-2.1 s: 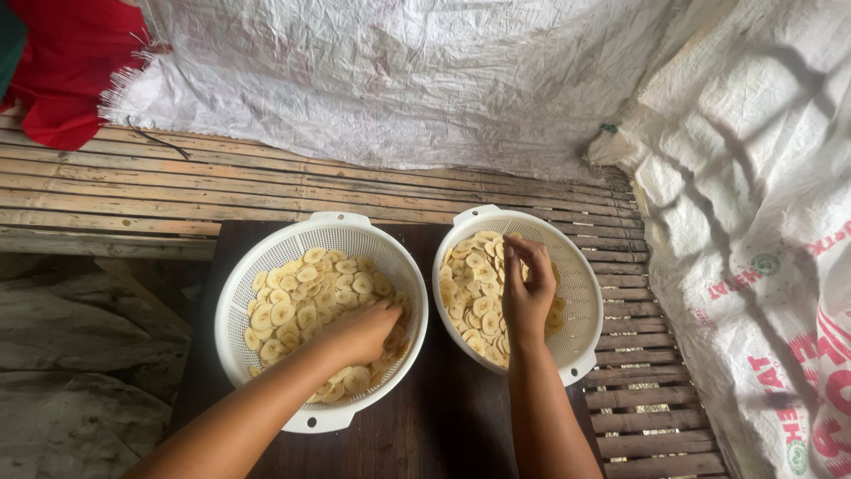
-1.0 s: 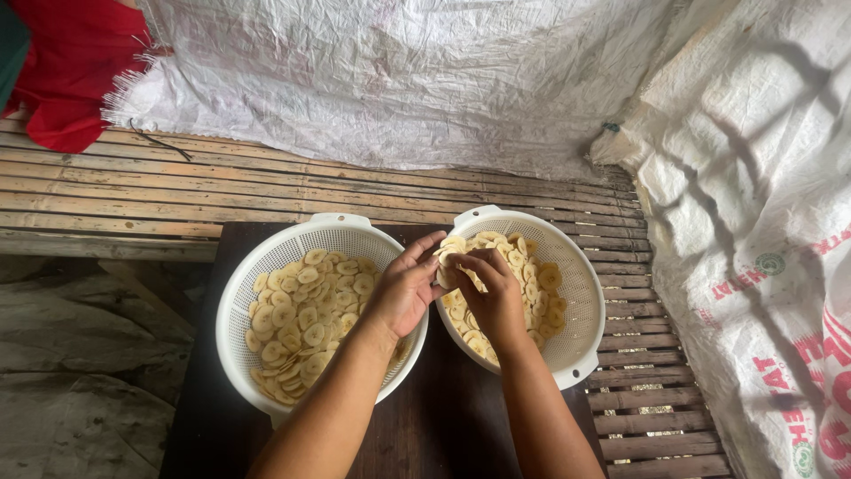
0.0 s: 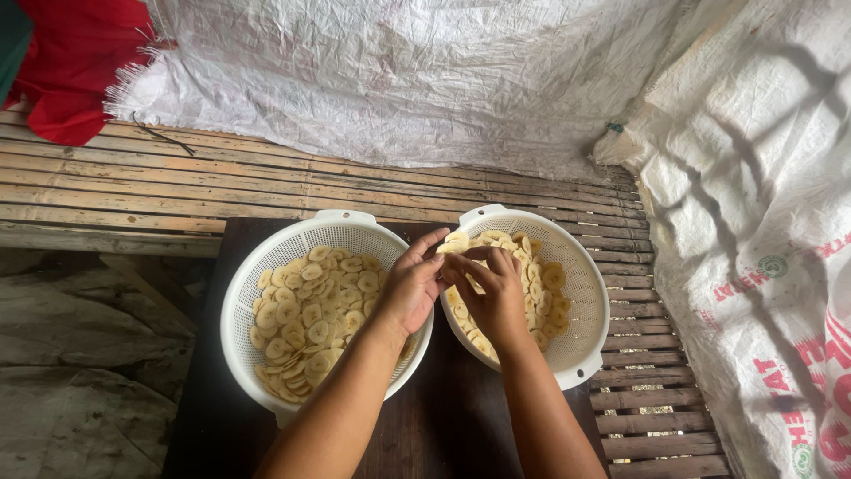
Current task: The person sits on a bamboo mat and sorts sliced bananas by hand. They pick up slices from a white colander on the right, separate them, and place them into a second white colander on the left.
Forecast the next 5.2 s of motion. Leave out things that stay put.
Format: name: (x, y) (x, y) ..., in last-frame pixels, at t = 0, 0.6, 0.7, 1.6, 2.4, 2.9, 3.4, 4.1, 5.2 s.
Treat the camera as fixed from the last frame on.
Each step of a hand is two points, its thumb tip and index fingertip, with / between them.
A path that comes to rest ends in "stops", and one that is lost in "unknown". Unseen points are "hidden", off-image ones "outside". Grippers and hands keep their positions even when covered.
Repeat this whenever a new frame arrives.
handful of banana slices: (453, 249) (453, 256) (451, 256) (450, 242) (476, 251) (469, 253) (470, 250) (468, 250) (468, 259)
left hand: (439, 255)/(449, 232) (437, 252)/(446, 229) (437, 252)/(443, 228) (441, 252)/(442, 222) (471, 270)/(477, 237) (454, 254)/(463, 238) (461, 257)/(467, 239) (454, 255)/(464, 242) (462, 260)/(465, 250)
right hand: (450, 274)/(451, 254) (490, 252)/(489, 244) (495, 253)/(497, 239) (469, 266)/(474, 249) (476, 262)/(484, 247) (484, 261)/(487, 248) (482, 260)/(481, 250) (472, 266)/(473, 251) (485, 260)/(487, 247)

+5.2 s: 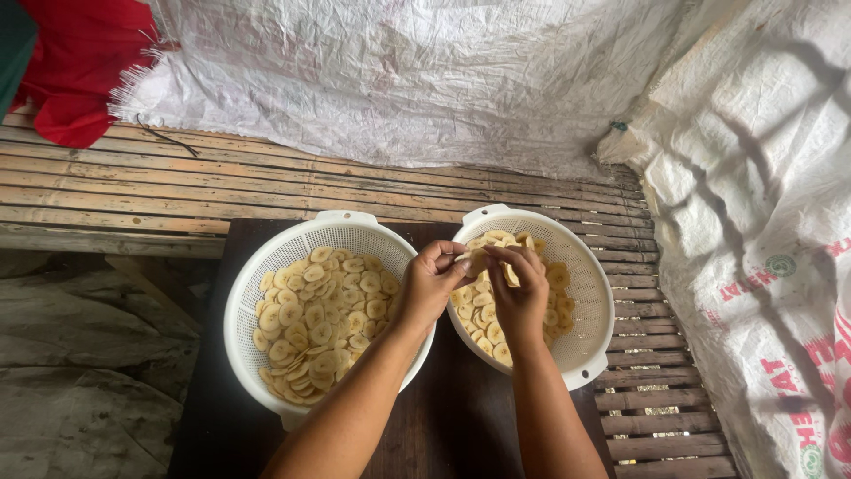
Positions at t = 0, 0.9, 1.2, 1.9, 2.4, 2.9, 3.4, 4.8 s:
handful of banana slices: hidden hidden hidden (405, 329) (426, 253) (451, 268) (450, 251) (449, 254)
left hand: (467, 260)/(470, 251) (472, 262)/(475, 257) (431, 294)/(437, 280) (410, 346)/(408, 323) (418, 243)/(431, 234) (441, 251)/(464, 243) (443, 268)/(449, 228) (438, 253)/(451, 233)
right hand: (490, 260)/(492, 247) (491, 261)/(493, 245) (516, 249)/(514, 240) (505, 251)/(504, 242) (479, 265)/(478, 245) (453, 277)/(452, 256) (470, 275)/(467, 252) (456, 283)/(448, 264)

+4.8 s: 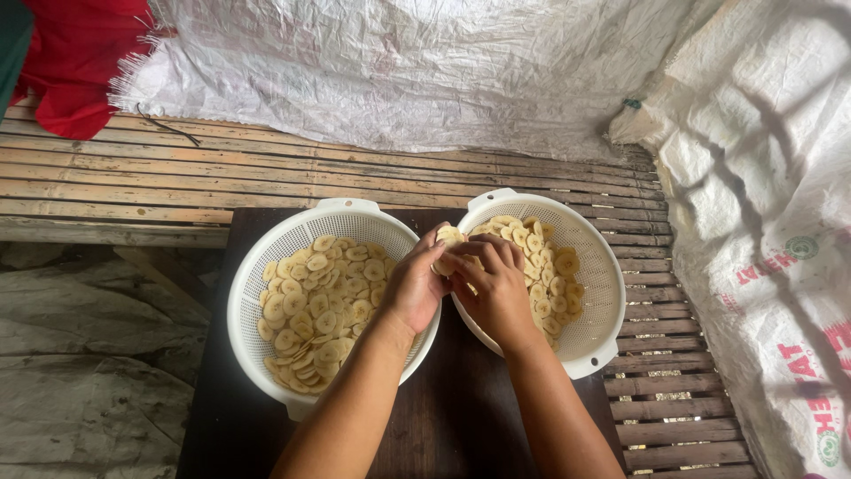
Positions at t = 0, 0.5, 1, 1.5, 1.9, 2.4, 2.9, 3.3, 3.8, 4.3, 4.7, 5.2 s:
handful of banana slices: (447, 245) (440, 240) (434, 237) (442, 233) (442, 237) (448, 239) (451, 240) (452, 239) (460, 238) (456, 236) (466, 238) (462, 243)
left hand: (436, 243)/(450, 222) (430, 237)/(438, 217) (441, 242)/(431, 216) (450, 245)/(438, 217) (449, 243)/(442, 219) (441, 241)/(448, 224) (443, 241)/(453, 227) (446, 240)/(454, 227) (425, 227)/(468, 226) (439, 236)/(457, 226) (452, 242)/(466, 230) (441, 236)/(460, 233)
right hand: (454, 275)/(445, 256) (473, 256)/(478, 233) (507, 238)/(515, 220) (462, 262)/(471, 241) (497, 244)/(504, 223) (482, 249)/(486, 224) (506, 240)/(511, 222) (487, 250)/(489, 239) (453, 274)/(450, 255) (484, 249)/(491, 231) (466, 256)/(474, 244) (509, 240)/(511, 231)

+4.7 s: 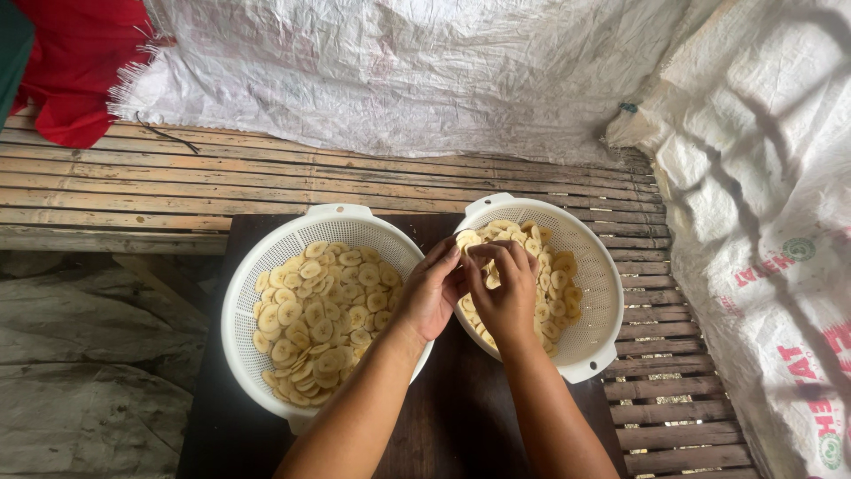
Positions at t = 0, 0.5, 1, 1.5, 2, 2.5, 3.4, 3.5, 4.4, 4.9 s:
left hand: (453, 249)/(467, 237) (442, 243)/(461, 240) (446, 244)/(461, 241) (444, 244)/(464, 245) (457, 251)/(474, 250) (453, 249)/(461, 240) (474, 265)/(481, 242) (475, 266)/(482, 242) (461, 254)/(470, 237) (456, 251)/(462, 237)
right hand: (467, 263)/(475, 251) (510, 247)/(512, 238) (486, 257)/(482, 245) (467, 269)/(468, 241) (481, 258)/(486, 235) (480, 263)/(483, 239) (482, 256)/(491, 243) (481, 259)/(491, 242) (493, 253)/(492, 240) (472, 264)/(473, 243)

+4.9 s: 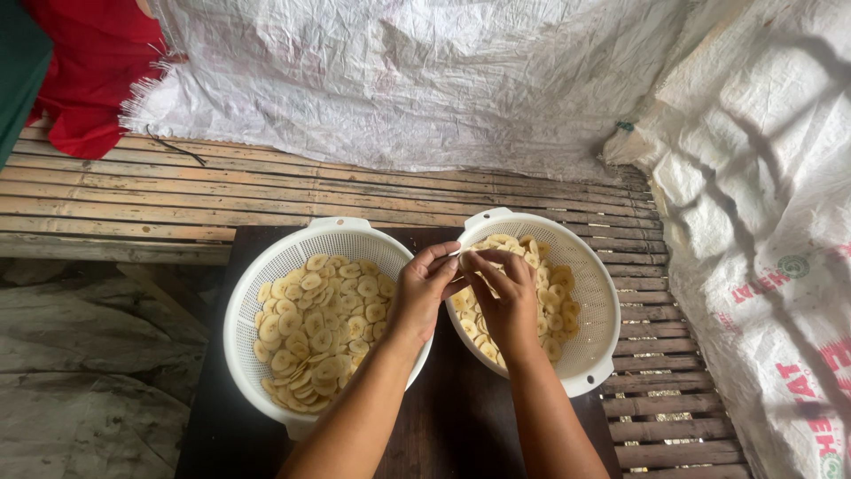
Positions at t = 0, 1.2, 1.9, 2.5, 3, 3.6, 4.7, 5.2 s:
handful of banana slices: hidden hidden (323, 266) (391, 262) (430, 249) (431, 256) (457, 275) (453, 269)
left hand: (453, 262)/(460, 249) (363, 309)/(337, 282) (329, 283)/(326, 270) (379, 257)/(387, 239) (418, 251)/(421, 229) (418, 256)/(423, 235) (453, 276)/(459, 254) (446, 268)/(453, 248)
right hand: (469, 275)/(470, 254) (503, 263)/(502, 252) (496, 266)/(495, 254) (465, 280)/(465, 260) (508, 265)/(509, 247) (534, 260)/(537, 250) (502, 261)/(500, 246) (486, 281)/(485, 263)

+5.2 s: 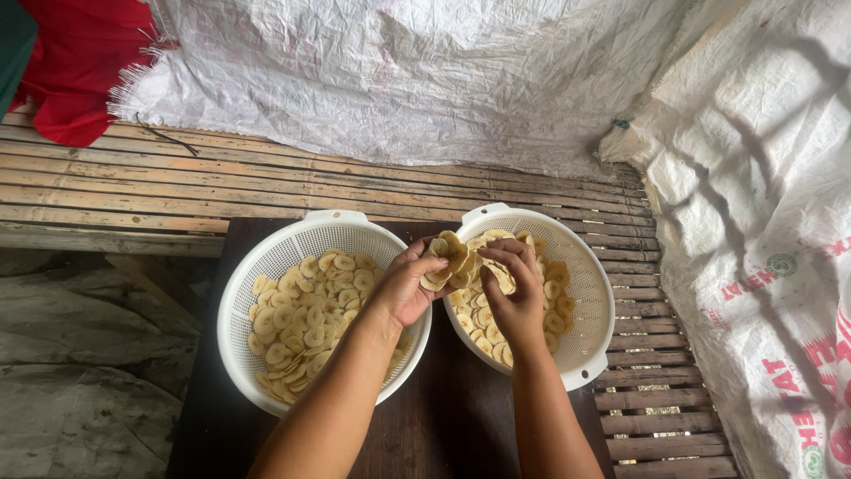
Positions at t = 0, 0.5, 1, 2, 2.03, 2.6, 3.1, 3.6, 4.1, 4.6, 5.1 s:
handful of banana slices: (449, 261) (448, 259) (456, 261) (462, 265) (460, 263) (442, 251) (439, 246) (441, 247) (460, 257) (471, 269) (463, 267)
left hand: (443, 260)/(450, 240) (444, 259)/(449, 239) (452, 261)/(454, 243) (456, 260)/(459, 248) (455, 260)/(458, 247) (445, 252)/(445, 239) (440, 249)/(434, 232) (447, 251)/(440, 233) (465, 269)/(465, 249) (473, 276)/(475, 253) (470, 282)/(474, 257)
right hand: (483, 273)/(482, 255) (505, 258)/(507, 241) (501, 256)/(501, 243) (478, 264)/(484, 246) (477, 267)/(482, 248) (460, 280)/(468, 258) (501, 257)/(507, 244) (490, 261)/(494, 257) (470, 270)/(480, 257) (499, 254)/(505, 241) (475, 269)/(479, 251)

